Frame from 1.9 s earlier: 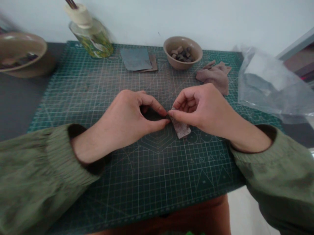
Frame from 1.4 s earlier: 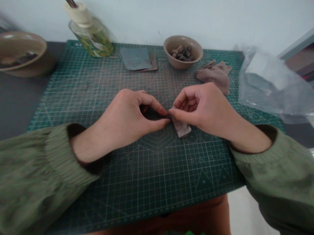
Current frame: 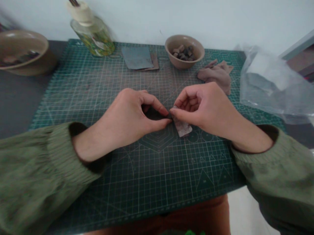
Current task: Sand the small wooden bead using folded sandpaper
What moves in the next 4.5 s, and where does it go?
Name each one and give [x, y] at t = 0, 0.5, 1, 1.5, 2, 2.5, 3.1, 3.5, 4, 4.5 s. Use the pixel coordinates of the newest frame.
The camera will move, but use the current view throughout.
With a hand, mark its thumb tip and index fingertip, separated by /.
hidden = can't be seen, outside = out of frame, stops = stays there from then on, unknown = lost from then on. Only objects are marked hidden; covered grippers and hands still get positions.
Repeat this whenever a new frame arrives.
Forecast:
small dark wooden bead: [170, 116] [168, 116] [168, 117] [169, 118] [170, 118] [169, 118] [169, 118] [170, 119] [176, 121] [175, 124]
folded gray sandpaper strip: [182, 124] [180, 123] [181, 127] [180, 124] [183, 126] [180, 124] [182, 128] [186, 114] stops
left hand: [168, 121]/[166, 117] [168, 121]/[166, 117] [168, 121]/[165, 117] [168, 122]/[166, 117] [168, 122]/[166, 118] [168, 122]/[165, 118] [168, 122]/[166, 118] [169, 123]/[167, 118] [171, 125]/[173, 122] [172, 127]/[174, 124]
right hand: [171, 116]/[178, 115] [172, 115]/[178, 115] [171, 117]/[176, 117] [172, 115]/[177, 114] [172, 116]/[176, 116] [171, 115]/[175, 115] [171, 117]/[176, 117] [168, 106]/[184, 102] [170, 105]/[181, 101] [171, 110]/[180, 104]

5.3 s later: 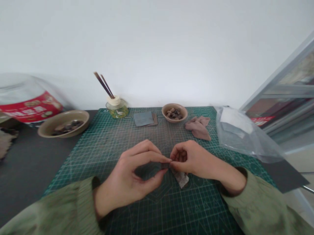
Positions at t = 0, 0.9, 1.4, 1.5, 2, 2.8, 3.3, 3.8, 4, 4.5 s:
small dark wooden bead: [167, 166] [166, 156] [166, 157] [166, 157] [164, 157] [166, 160] [166, 162] [167, 163] [167, 162] [166, 165]
folded gray sandpaper strip: [180, 176] [180, 171] [181, 167] [181, 167] [179, 163] [175, 164] [177, 168] [177, 169] [177, 170] [175, 174]
left hand: [163, 166]/[172, 164] [161, 160]/[163, 155] [161, 162]/[163, 158] [162, 162]/[163, 156] [160, 162]/[163, 157] [162, 165]/[164, 161] [163, 166]/[167, 163] [164, 166]/[168, 163] [163, 166]/[167, 163] [165, 169]/[165, 165]
right hand: [169, 168]/[171, 165] [169, 163]/[173, 162] [170, 160]/[175, 160] [170, 160]/[175, 159] [165, 158]/[174, 155] [166, 161]/[171, 157] [165, 164]/[173, 162] [166, 167]/[173, 161] [166, 168]/[173, 161] [164, 171]/[172, 165]

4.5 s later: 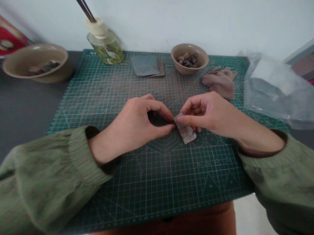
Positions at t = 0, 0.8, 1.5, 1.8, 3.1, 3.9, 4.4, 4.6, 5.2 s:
small dark wooden bead: [174, 122] [175, 122] [175, 122] [174, 123] [174, 124] [174, 124] [175, 124] [175, 124] [177, 129]
folded gray sandpaper strip: [185, 131] [186, 130] [186, 129] [185, 131] [190, 130] [190, 129] [186, 132] [187, 132] [190, 117]
left hand: [172, 126]/[172, 122] [174, 125]/[173, 124] [173, 125]/[172, 124] [173, 126]/[172, 124] [171, 127]/[172, 124] [170, 127]/[173, 125] [173, 126]/[173, 125] [173, 126]/[173, 124] [175, 131]/[177, 130]
right hand: [173, 127]/[182, 122] [173, 126]/[183, 121] [172, 124]/[182, 121] [172, 125]/[181, 122] [177, 124]/[185, 121] [176, 124]/[185, 121] [173, 128]/[181, 124] [174, 128]/[182, 123] [176, 111]/[188, 108]

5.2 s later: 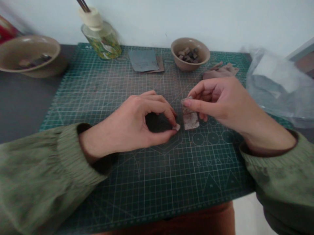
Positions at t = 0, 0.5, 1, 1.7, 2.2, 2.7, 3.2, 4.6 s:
small dark wooden bead: [177, 127] [176, 120] [175, 121] stops
folded gray sandpaper strip: [190, 115] [190, 118] [188, 128] [184, 129] [184, 128] [185, 129] [184, 130] [185, 127]
left hand: [174, 129]/[177, 128] [174, 123]/[177, 120] [171, 124]/[173, 121] [171, 123]/[171, 121] stops
right hand: [176, 108]/[188, 105] [176, 110]/[187, 109] [174, 123]/[184, 119] [170, 124]/[181, 120] [171, 123]/[181, 120] stops

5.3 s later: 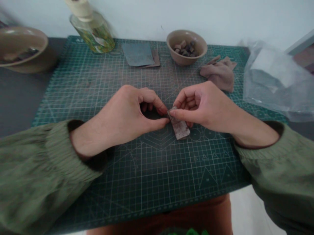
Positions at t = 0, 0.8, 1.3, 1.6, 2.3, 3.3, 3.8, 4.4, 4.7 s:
small dark wooden bead: [168, 117] [169, 116] [170, 117] [175, 116] [177, 124] [171, 120] stops
folded gray sandpaper strip: [179, 125] [182, 124] [186, 128] [190, 119] [192, 122] [183, 130] [185, 131] [182, 129] [188, 131]
left hand: [167, 120]/[165, 117] [168, 120]/[167, 118] [167, 120]/[166, 118] [171, 121]/[173, 117] [174, 128]/[177, 126] [168, 123]/[166, 123] stops
right hand: [166, 119]/[176, 116] [170, 119]/[179, 116] [172, 123]/[181, 119] [175, 114]/[186, 109] [178, 119]/[187, 109] [170, 127]/[178, 120] [170, 127]/[179, 121] [171, 125]/[179, 119] [175, 124]/[181, 121]

